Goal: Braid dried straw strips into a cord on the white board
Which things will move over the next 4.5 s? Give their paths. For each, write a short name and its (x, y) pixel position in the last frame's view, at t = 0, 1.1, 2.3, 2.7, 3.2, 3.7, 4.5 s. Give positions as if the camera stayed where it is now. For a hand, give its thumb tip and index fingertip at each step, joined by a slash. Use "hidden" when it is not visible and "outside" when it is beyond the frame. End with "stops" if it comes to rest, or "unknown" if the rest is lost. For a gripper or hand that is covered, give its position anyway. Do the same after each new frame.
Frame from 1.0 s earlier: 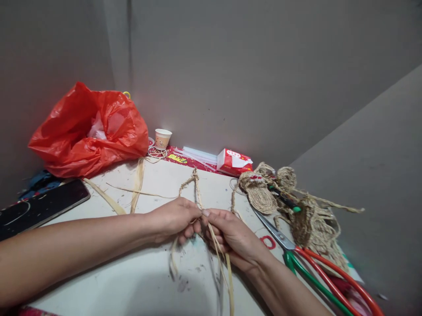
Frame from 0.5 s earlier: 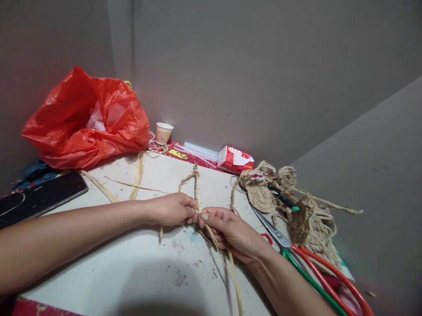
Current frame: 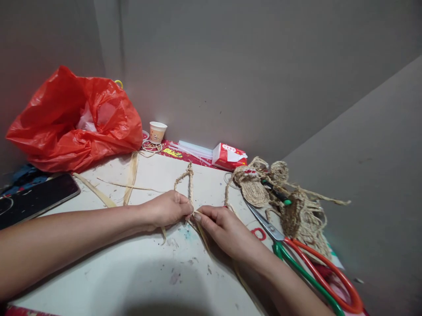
braided straw cord: (191, 198) (193, 197) (199, 206) (204, 210) (202, 208) (202, 208) (203, 203)
thin straw strip: (131, 187) (131, 187) (131, 187) (128, 191) (123, 197) (116, 206) (179, 223)
left hand: (193, 212)/(189, 220) (206, 212)/(196, 224) (104, 180)/(103, 182) (114, 174)/(109, 167) (113, 172)/(109, 169) (129, 189)/(127, 179) (207, 219)/(190, 215)
right hand: (195, 215)/(201, 230) (191, 203)/(195, 221) (199, 208)/(210, 218) (198, 211)/(211, 223) (196, 210)/(210, 221) (198, 211)/(210, 222) (202, 207)/(209, 218)

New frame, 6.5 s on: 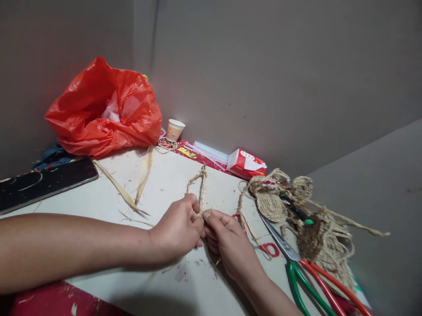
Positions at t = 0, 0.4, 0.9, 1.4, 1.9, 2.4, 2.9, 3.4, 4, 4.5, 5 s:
left hand: (201, 224)/(200, 215) (200, 229)/(202, 221) (206, 224)/(208, 226) (200, 211)/(196, 220) (203, 216)/(201, 216) (197, 217)/(199, 220) (202, 219)/(201, 220) (208, 214)/(203, 209) (207, 218)/(207, 213) (202, 215)/(196, 225) (202, 267)/(198, 268)
right hand: (201, 211)/(206, 232) (200, 213)/(207, 231) (201, 214)/(201, 229) (201, 218)/(200, 231) (203, 221)/(203, 233) (207, 220)/(208, 235) (198, 231)/(197, 241) (224, 204)/(218, 211) (205, 212)/(206, 230) (203, 212)/(210, 235) (205, 211)/(207, 228)

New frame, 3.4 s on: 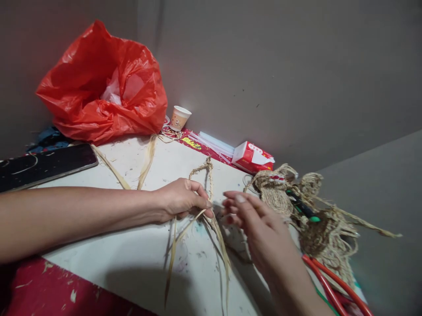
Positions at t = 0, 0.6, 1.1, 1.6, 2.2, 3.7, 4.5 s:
left hand: (213, 206)/(208, 201) (212, 210)/(212, 205) (206, 207)/(200, 217) (205, 260)/(201, 260) (209, 210)/(212, 223) (213, 211)/(207, 214) (213, 215)/(210, 220)
right hand: (232, 197)/(224, 204) (210, 204)/(210, 223) (208, 204)/(214, 227) (212, 204)/(212, 220) (211, 205)/(213, 221) (193, 256)/(199, 272) (209, 202)/(216, 222)

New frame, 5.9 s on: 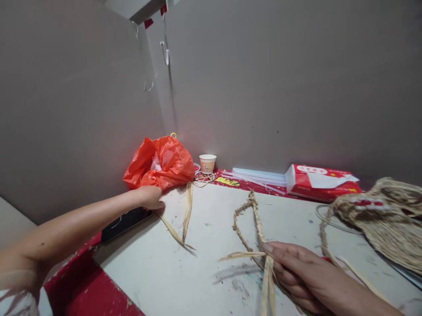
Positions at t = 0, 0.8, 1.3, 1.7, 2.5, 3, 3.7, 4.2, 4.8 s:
braided straw cord: (260, 233) (262, 228) (264, 223) (264, 224) (265, 223) (265, 222) (265, 223) (260, 224) (254, 225)
wide straw strip: (170, 228) (187, 264) (238, 281) (249, 291) (222, 230) (189, 218) (163, 209) stops
left hand: (164, 205)/(155, 208) (210, 234)/(206, 224) (265, 239)/(254, 235) (268, 249)/(257, 246) (217, 195)/(207, 197) unknown
right hand: (260, 245)/(277, 267) (260, 243)/(282, 266) (261, 237)/(273, 261) (255, 238)/(275, 263) (260, 247)/(283, 262) (256, 243)/(282, 262) (254, 237)/(273, 259) (255, 237)/(266, 263) (253, 238)/(268, 265)

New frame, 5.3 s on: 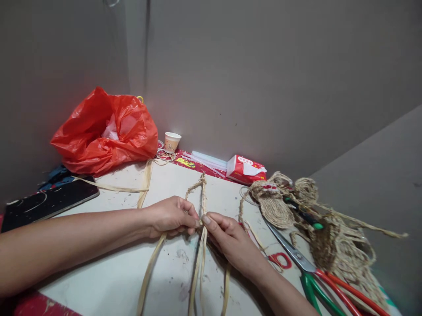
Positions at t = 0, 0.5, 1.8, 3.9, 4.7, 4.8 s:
left hand: (202, 226)/(198, 222) (208, 232)/(192, 228) (194, 237)/(195, 240) (201, 229)/(199, 243) (203, 227)/(197, 238) (206, 226)/(197, 237)
right hand: (202, 217)/(210, 236) (200, 218)/(217, 237) (195, 226)/(209, 250) (201, 229)/(204, 247) (198, 269)/(214, 290) (224, 222)/(220, 235)

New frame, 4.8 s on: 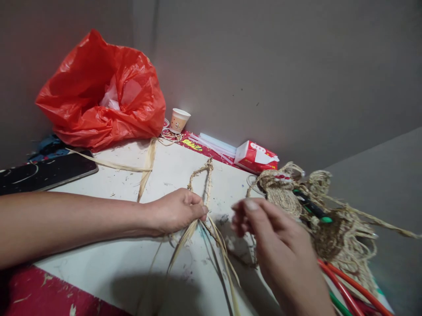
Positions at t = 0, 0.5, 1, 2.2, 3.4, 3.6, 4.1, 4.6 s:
braided straw cord: (208, 193) (210, 194) (209, 194) (208, 193) (208, 192) (210, 192) (211, 192) (219, 195)
left hand: (215, 211)/(204, 222) (213, 215)/(206, 227) (201, 234)/(199, 236) (202, 215)/(202, 226) (213, 216)/(206, 223) (220, 217)/(208, 223) (227, 221)/(209, 229) (207, 208)/(187, 214)
right hand: (240, 209)/(231, 222) (211, 211)/(225, 235) (207, 212)/(224, 240) (206, 218)/(207, 234) (199, 256)/(222, 289) (231, 199)/(222, 209) (210, 207)/(225, 234) (211, 208)/(231, 232)

